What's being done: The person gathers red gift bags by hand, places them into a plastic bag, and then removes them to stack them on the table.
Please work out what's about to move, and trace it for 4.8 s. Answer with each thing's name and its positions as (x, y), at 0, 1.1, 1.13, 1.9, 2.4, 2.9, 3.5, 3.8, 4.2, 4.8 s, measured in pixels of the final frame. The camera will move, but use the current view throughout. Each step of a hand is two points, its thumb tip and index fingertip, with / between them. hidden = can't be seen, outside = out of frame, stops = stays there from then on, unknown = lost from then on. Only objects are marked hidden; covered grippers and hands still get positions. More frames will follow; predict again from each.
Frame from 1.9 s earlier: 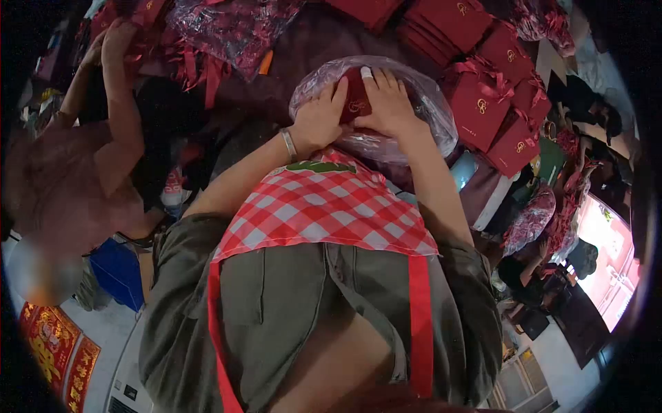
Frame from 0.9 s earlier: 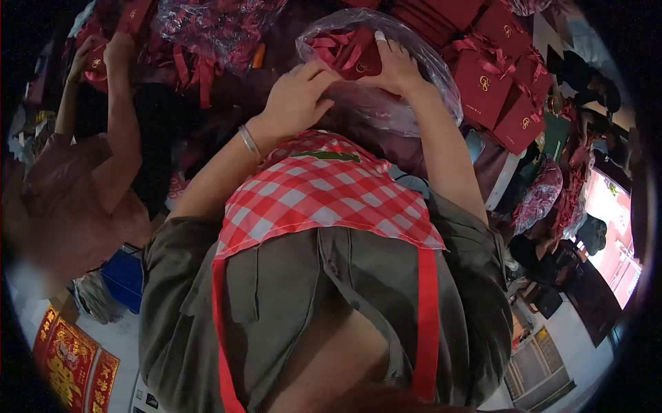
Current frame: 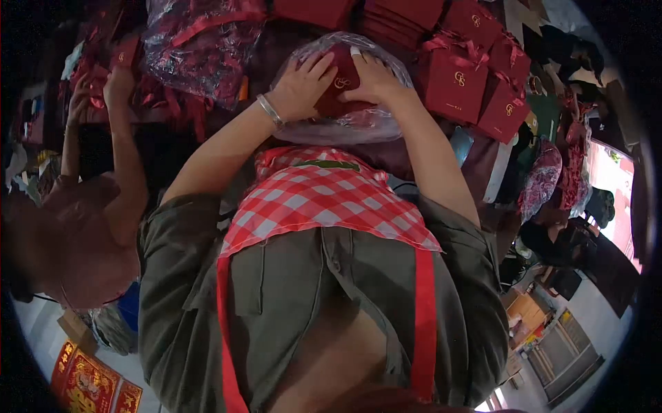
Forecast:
clear plastic bag: (343, 91) (345, 94) (343, 94) (353, 82) (348, 72) (344, 74) (340, 77) (336, 78) (335, 83) (391, 100)
stack of red gift bags: (339, 83) (336, 87) (336, 88) (340, 92) (346, 88) (344, 93) (346, 89) (338, 90) (324, 95) (355, 103)
left hand: (313, 112)/(335, 67) (318, 89)/(341, 47) (318, 90)/(340, 48) (347, 41)/(352, 12) outside (342, 96)/(349, 83) (339, 117)/(365, 81) (333, 124)/(358, 83) (310, 124)/(342, 89) (333, 122)/(359, 93)
right hand: (344, 96)/(356, 48) (345, 123)/(357, 76) (345, 124)/(356, 77) (349, 123)/(353, 79) (357, 113)/(351, 82) (353, 121)/(350, 82) (379, 103)/(404, 101) (388, 104)/(392, 105) (374, 119)/(385, 117) (460, 137)/(487, 117)

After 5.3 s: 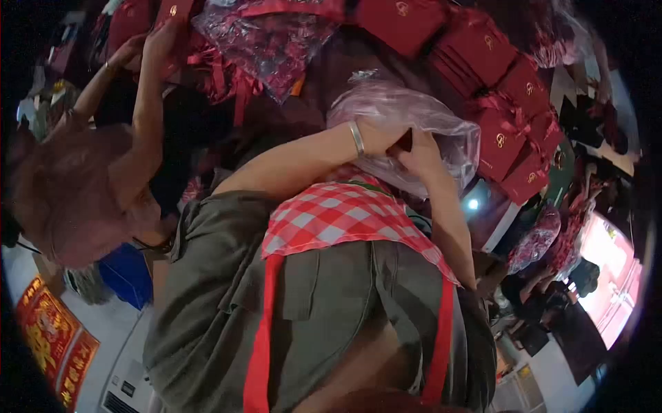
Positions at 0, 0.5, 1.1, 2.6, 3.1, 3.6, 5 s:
clear plastic bag: (409, 129) (407, 126) (416, 136) (391, 129) (399, 120) (399, 122) (396, 137)
stack of red gift bags: (398, 134) (380, 132) (383, 129) (387, 131) (398, 124) (407, 130) (409, 137)
left hand: (395, 145)/(413, 126) (376, 173)/(376, 169) (384, 209)/(394, 199) (371, 123)/(389, 100) (403, 117)/(411, 97) (358, 138)/(391, 103) (360, 139)/(391, 100)
right hand: (394, 151)/(404, 121) (395, 150)/(395, 123) (392, 147)/(388, 119) (378, 156)/(387, 116) (378, 152)/(387, 112) (411, 150)/(418, 133) (398, 176)/(412, 148)

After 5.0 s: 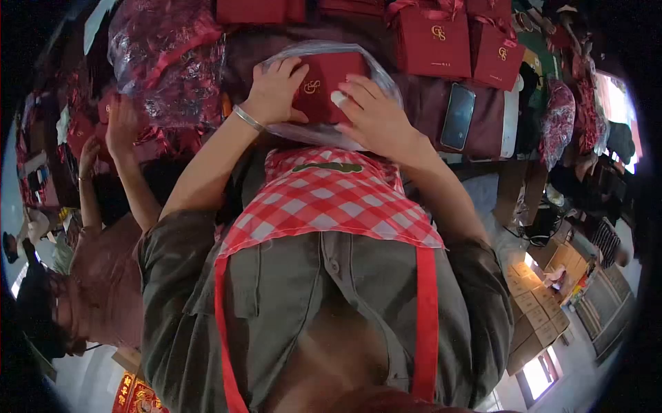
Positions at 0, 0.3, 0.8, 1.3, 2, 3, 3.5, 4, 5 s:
clear plastic bag: (329, 95) (329, 93) (328, 90) (327, 91) (327, 91) (327, 91) (327, 91) (327, 91) (337, 106)
stack of red gift bags: (433, 41) (433, 41) (433, 41) (433, 41) (432, 42) (387, 24) (230, 70) (235, 53) (325, 94)
left hand: (301, 117)/(304, 66) (305, 118)/(307, 68) (284, 65)/(279, 32) (395, 34)/(376, 22) (428, 34)/(391, 32) (371, 20)/(367, 9) (244, 85)/(234, 67) (205, 69)/(220, 52) (308, 74)/(341, 46)
right hand: (343, 130)/(337, 97) (330, 120)/(324, 77) (331, 120)/(324, 76) (328, 121)/(325, 78) (324, 106)/(315, 82) (328, 125)/(328, 87) (335, 120)/(325, 77) (336, 118)/(327, 77) (330, 117)/(335, 90)

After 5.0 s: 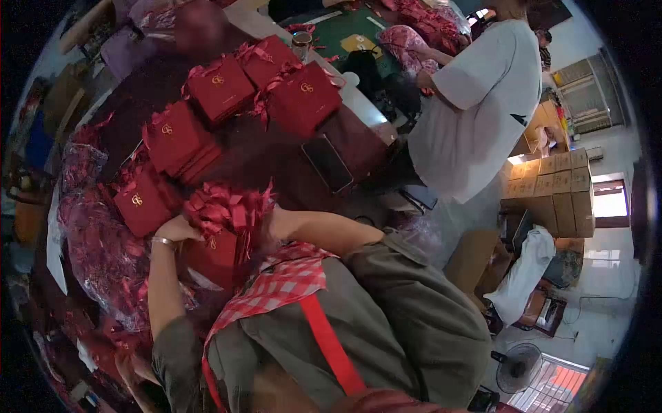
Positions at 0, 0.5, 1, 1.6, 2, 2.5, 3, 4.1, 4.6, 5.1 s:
clear plastic bag: (252, 235) (260, 235) (269, 236) (260, 239) (233, 232) stops
stack of red gift bags: (222, 246) (212, 244) (216, 243) (223, 247) (220, 251) (215, 250) (217, 245) (220, 241) (207, 251) (209, 250)
left hand: (207, 240)/(211, 202) (198, 236)/(199, 209) (206, 234)/(210, 209) (220, 241)/(211, 214) (221, 246)/(203, 220) (202, 248)/(182, 252) (208, 243)/(187, 241) (210, 249)/(186, 237) (209, 248)/(184, 236) (206, 247)/(178, 242)
right hand: (247, 250)/(237, 230) (254, 251)/(260, 234) (265, 251)/(268, 224) (264, 206)/(265, 196) (235, 245)/(229, 196) (232, 246)/(230, 196) (238, 241)/(237, 205) (240, 210)/(236, 207) (216, 248)/(189, 215) (224, 246)/(202, 214)

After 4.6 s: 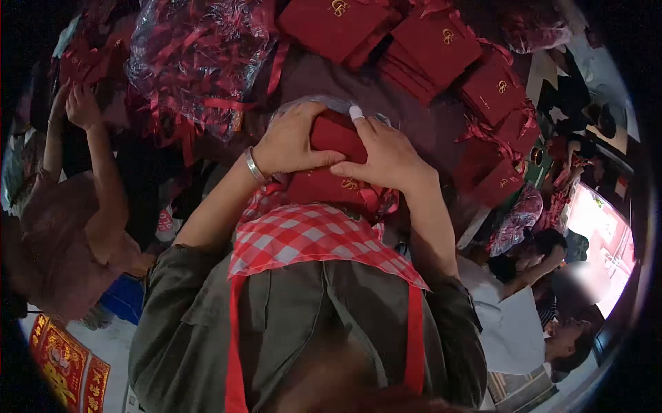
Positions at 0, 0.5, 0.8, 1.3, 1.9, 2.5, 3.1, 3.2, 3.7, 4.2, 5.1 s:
clear plastic bag: (333, 129) (333, 129) (333, 129) (321, 139) (326, 155) (328, 153) stops
left hand: (335, 157)/(326, 104) (334, 151)/(314, 98) (320, 179)/(300, 137) (317, 177)/(299, 135) (285, 193)/(281, 183) (296, 219)/(301, 211) (328, 189)/(350, 137) (328, 190)/(347, 141) (332, 177)/(323, 119) (329, 168)/(330, 121) (330, 157)/(326, 127)
right hand: (340, 168)/(361, 106) (344, 172)/(361, 116) (342, 171)/(355, 113) (325, 192)/(328, 139) (335, 183)/(334, 133) (338, 177)/(335, 129) (365, 182)/(380, 146) (402, 176)/(425, 156) (362, 193)/(402, 163) (365, 198)/(405, 160) (345, 198)/(388, 150)

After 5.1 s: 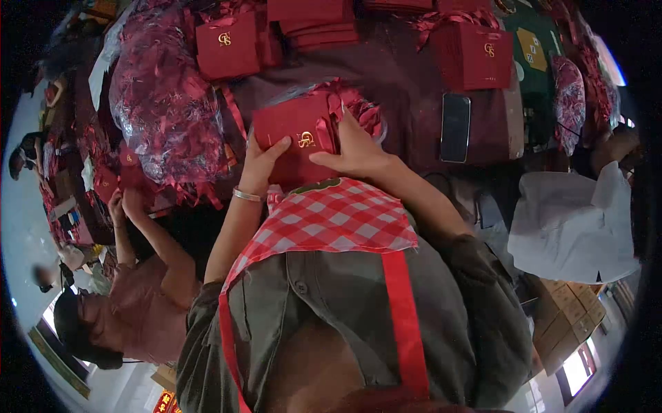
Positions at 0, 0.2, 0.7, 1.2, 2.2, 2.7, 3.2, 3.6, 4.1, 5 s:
stack of red gift bags: (300, 139) (299, 138) (300, 140) (295, 137) (308, 137) (307, 138) (308, 135) (306, 129) (314, 139) (306, 107)
left hand: (288, 137)/(275, 118) (288, 138)/(275, 118) (287, 137)/(276, 119) (285, 133)/(279, 120) (287, 135)/(260, 123) (316, 177)/(306, 141) (315, 170)/(309, 134) (315, 171)/(304, 135) (348, 91)/(343, 67) (457, 49)/(415, 45)
right hand: (311, 160)/(335, 98) (323, 143)/(348, 98) (320, 141)/(333, 99) (326, 155)/(345, 114) (272, 125)/(285, 99) (274, 122)/(286, 96) (278, 124)/(288, 98) (311, 143)/(296, 126) (314, 165)/(303, 133) (314, 167)/(297, 139)

